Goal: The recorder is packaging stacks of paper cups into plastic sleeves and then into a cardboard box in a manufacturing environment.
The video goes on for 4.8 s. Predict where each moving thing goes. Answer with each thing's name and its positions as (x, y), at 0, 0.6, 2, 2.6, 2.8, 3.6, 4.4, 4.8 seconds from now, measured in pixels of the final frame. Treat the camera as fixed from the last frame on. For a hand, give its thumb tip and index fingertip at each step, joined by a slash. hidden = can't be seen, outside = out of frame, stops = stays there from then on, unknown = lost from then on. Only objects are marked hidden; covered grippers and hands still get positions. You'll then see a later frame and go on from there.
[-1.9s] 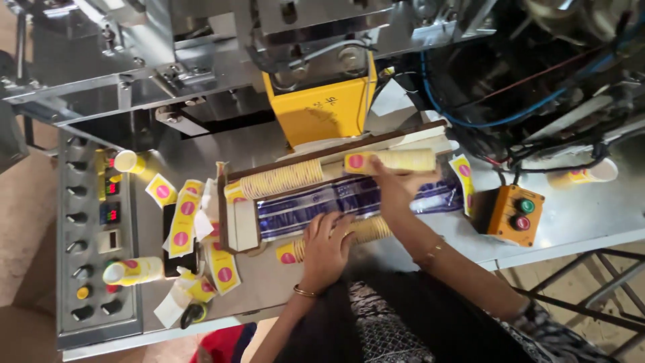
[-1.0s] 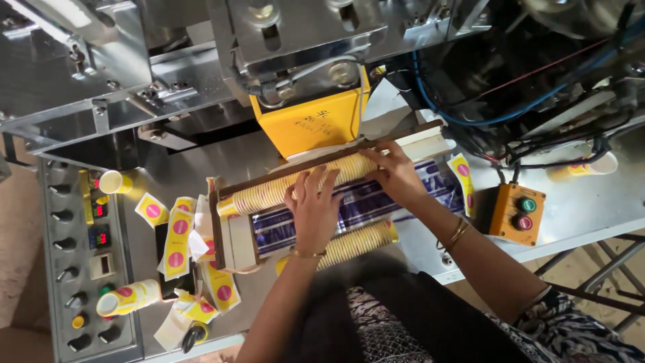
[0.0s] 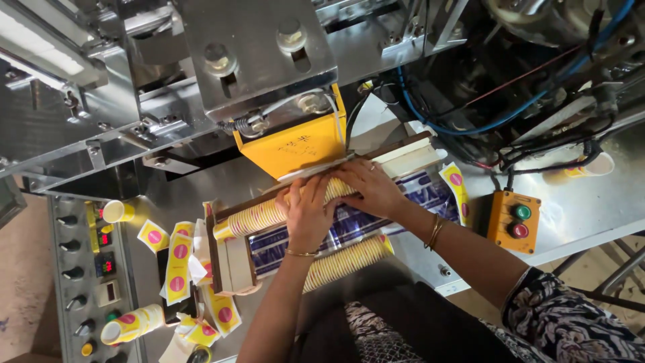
short stack of yellow paper cups: (341, 187) (426, 228) hidden hidden hidden hidden hidden hidden
clear plastic sleeve with blue print: (348, 224) (348, 224) (339, 228) (361, 237) (369, 232) (284, 281) (248, 324) (341, 318)
left hand: (338, 199)/(326, 175) (317, 258)/(306, 234) (304, 253)/(296, 251) (241, 261)/(237, 255) (254, 251)/(243, 235) (240, 339)/(230, 325) (217, 315)/(201, 304) (264, 300)/(269, 305)
right hand: (343, 199)/(334, 171) (424, 245)/(427, 213) (395, 223)/(401, 215) (489, 171)/(481, 169) (495, 180)/(484, 173) (293, 277)/(282, 266) (282, 326)/(272, 310) (407, 300)/(396, 294)

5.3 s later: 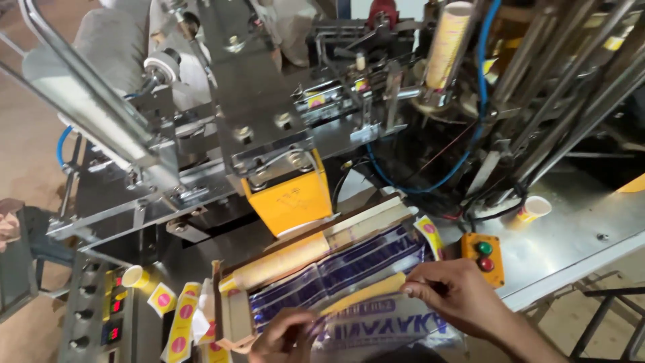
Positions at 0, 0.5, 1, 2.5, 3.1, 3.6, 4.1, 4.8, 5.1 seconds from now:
clear plastic sleeve with blue print: (378, 325) (384, 330) (382, 324) (353, 292) (362, 318) (361, 282) (418, 264) (364, 262) (337, 261)
left hand: (316, 320)/(314, 315) (377, 311)/(373, 317) (369, 304)/(368, 281) (337, 295)/(334, 265) (351, 286)/(345, 283) (333, 271)/(327, 264) (274, 300)/(265, 281) (248, 282)/(244, 264) (251, 275)/(244, 257)
right hand: (405, 293)/(405, 286) (387, 322)/(381, 295) (376, 303)/(377, 282) (363, 282)/(349, 254) (363, 283)/(362, 276) (386, 269)/(380, 260) (431, 231)/(422, 229) (328, 243)/(330, 247) (341, 255)/(345, 266)

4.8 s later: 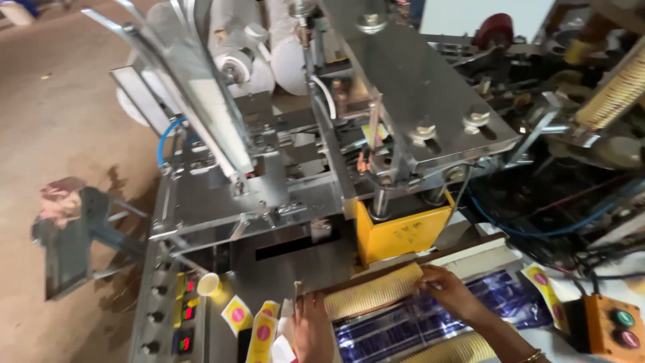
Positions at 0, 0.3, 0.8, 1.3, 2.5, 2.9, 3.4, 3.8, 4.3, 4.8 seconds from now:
long stack of yellow paper cups: (369, 292) (394, 312) outside outside outside outside outside outside outside outside
clear plastic sleeve with blue print: (507, 341) (482, 338) outside (591, 303) outside outside outside outside outside outside
left hand: (321, 313)/(319, 292) (331, 309)/(323, 286) (427, 304)/(422, 275) outside/(602, 317) outside outside outside outside outside outside
right hand: (419, 287)/(420, 292) (491, 333)/(493, 347) (621, 339)/(609, 331) (632, 301)/(632, 293) outside outside outside outside outside outside

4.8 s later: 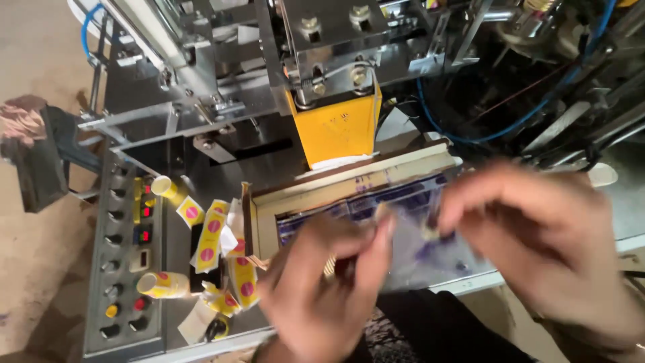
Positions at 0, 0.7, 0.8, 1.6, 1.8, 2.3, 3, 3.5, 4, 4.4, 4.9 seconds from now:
long stack of yellow paper cups: (408, 252) (374, 235) (367, 243) (367, 238) (368, 234) (374, 239) (357, 240) (284, 280) outside hidden hidden
long stack of yellow paper cups: (331, 266) (331, 266) (331, 266) (331, 266) (331, 266) (331, 266) (331, 266) (331, 266) (331, 266) (331, 266) (364, 224)
clear plastic sleeve with blue print: (421, 247) (376, 223) (369, 233) (370, 236) (376, 239) (373, 244) (360, 245) (295, 282) outside hidden hidden
left hand: (394, 228)/(374, 232) (347, 246)/(348, 221) (342, 237)/(333, 235) (362, 249)/(366, 236) (358, 246)/(370, 227) (350, 241)/(359, 231) (322, 229)/(335, 218) (309, 299)/(290, 253) outside (279, 278)/(268, 260) (312, 263)/(310, 233)
right hand: (465, 222)/(448, 216) (422, 200)/(409, 188) (423, 206)/(409, 198) (377, 256)/(372, 223) (380, 254)/(382, 240) (378, 244)/(377, 227) (381, 242)/(389, 235) (374, 270)/(359, 256) (388, 274)/(382, 256) (443, 227)/(459, 207) (430, 224)/(429, 222)

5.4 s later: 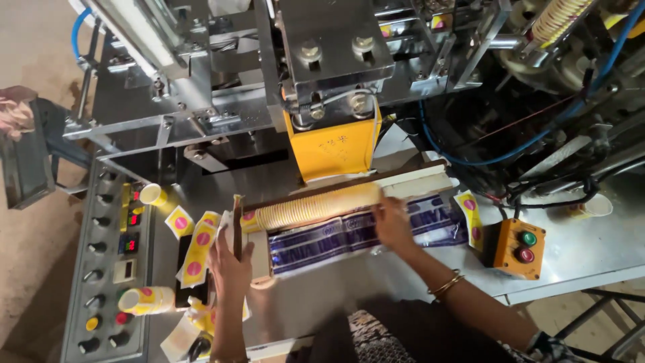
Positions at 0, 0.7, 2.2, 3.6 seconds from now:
long stack of yellow paper cups: (312, 208) (304, 207) (304, 222) (304, 222)
clear plastic sleeve with blue print: (361, 232) (361, 232) (368, 241) (348, 264)
left hand: (252, 245)/(224, 226) (354, 211)/(350, 186) (314, 258)/(302, 256) (315, 230)/(310, 207)
right hand: (374, 208)/(379, 190) (360, 210)/(356, 182) (420, 264)/(433, 235) (332, 228)/(321, 216)

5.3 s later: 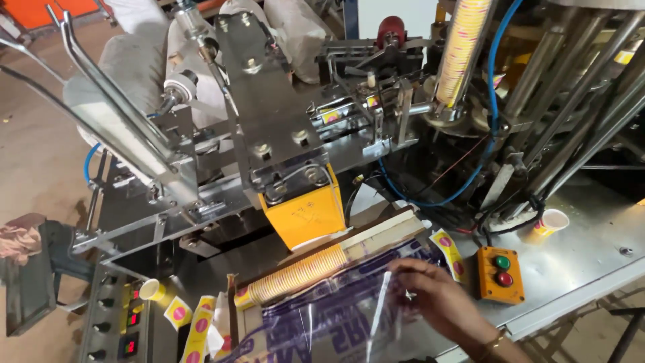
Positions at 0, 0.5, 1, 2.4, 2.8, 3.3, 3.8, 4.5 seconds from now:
clear plastic sleeve with blue print: (333, 325) (309, 359) (340, 355) outside outside outside outside outside
right hand: (404, 281)/(390, 276) (401, 303)/(392, 298) (408, 309)/(397, 292) outside/(520, 362) outside outside outside outside

